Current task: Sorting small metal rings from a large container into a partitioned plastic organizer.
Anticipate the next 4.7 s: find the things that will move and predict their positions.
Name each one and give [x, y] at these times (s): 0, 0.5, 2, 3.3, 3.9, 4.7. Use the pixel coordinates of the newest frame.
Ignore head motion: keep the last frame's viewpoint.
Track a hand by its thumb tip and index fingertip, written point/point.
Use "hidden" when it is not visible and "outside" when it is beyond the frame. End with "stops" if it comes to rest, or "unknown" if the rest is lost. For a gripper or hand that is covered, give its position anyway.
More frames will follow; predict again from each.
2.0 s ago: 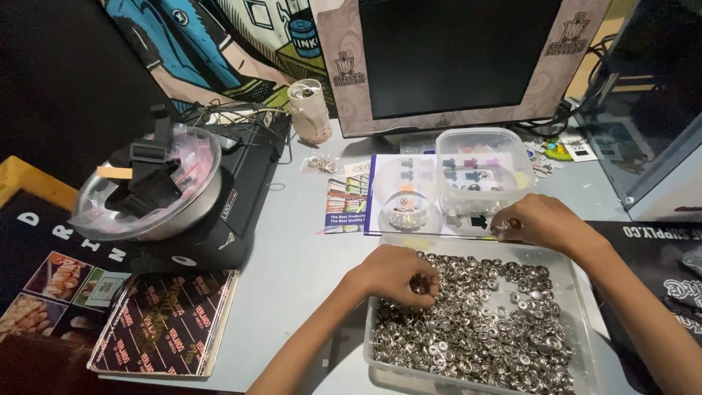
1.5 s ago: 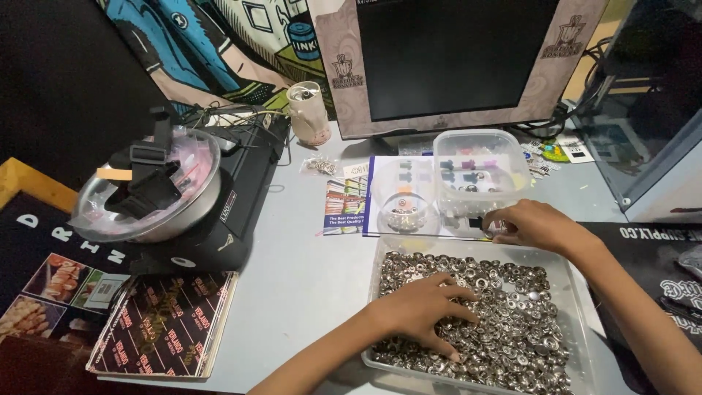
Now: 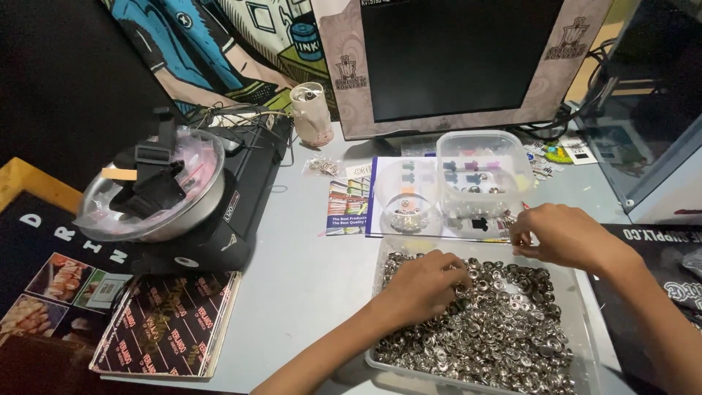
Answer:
large clear plastic tub of metal rings: [480, 319] [481, 299] stops
small metal ring: hidden hidden hidden [441, 247] [404, 213] hidden
left hand: [449, 291]/[465, 286] [446, 277]/[459, 272] [430, 268]/[441, 262] [447, 255]/[444, 238] [402, 213]/[405, 212] [417, 246]/[427, 236]
right hand: [519, 254]/[522, 252] [503, 226]/[508, 227] [468, 272]/[453, 269] [451, 257]/[443, 248] [456, 256]/[443, 248] [467, 252]/[449, 233]

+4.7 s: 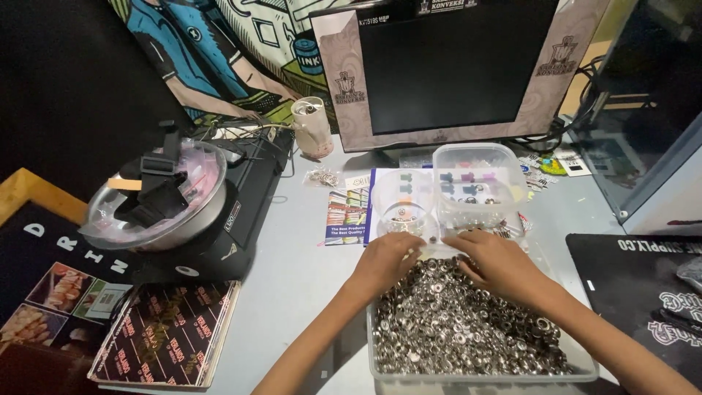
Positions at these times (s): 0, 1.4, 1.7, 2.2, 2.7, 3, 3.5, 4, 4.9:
left hand: [413, 256]/[423, 246] [424, 254]/[419, 241] [411, 250]/[410, 218] [412, 244]/[409, 232] [413, 244]/[417, 237] [395, 233]/[412, 237] [410, 232]/[408, 225] [437, 264]/[432, 262] [408, 329]/[418, 318]
right hand: [461, 262]/[444, 243] [441, 227]/[434, 226] [423, 206]/[413, 199] [479, 221]/[471, 213] [484, 226]/[475, 224] [478, 224]/[471, 221] [442, 286]/[440, 282] [450, 324]/[452, 307] [440, 289]/[440, 290]

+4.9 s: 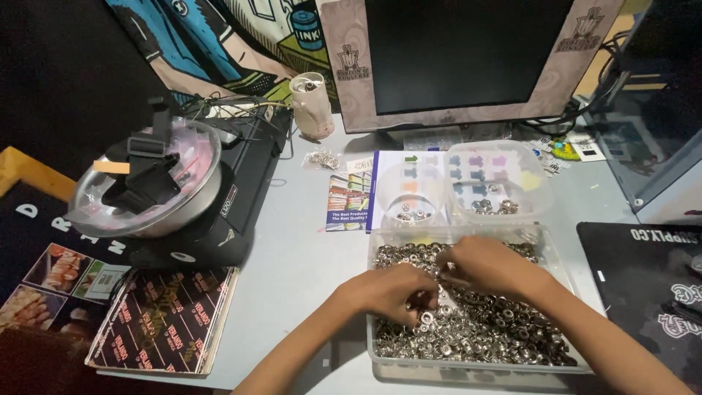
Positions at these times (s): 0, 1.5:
left hand: [413, 321]/[424, 310] [432, 239]/[431, 237]
right hand: [447, 281]/[447, 281] [439, 244]/[429, 237]

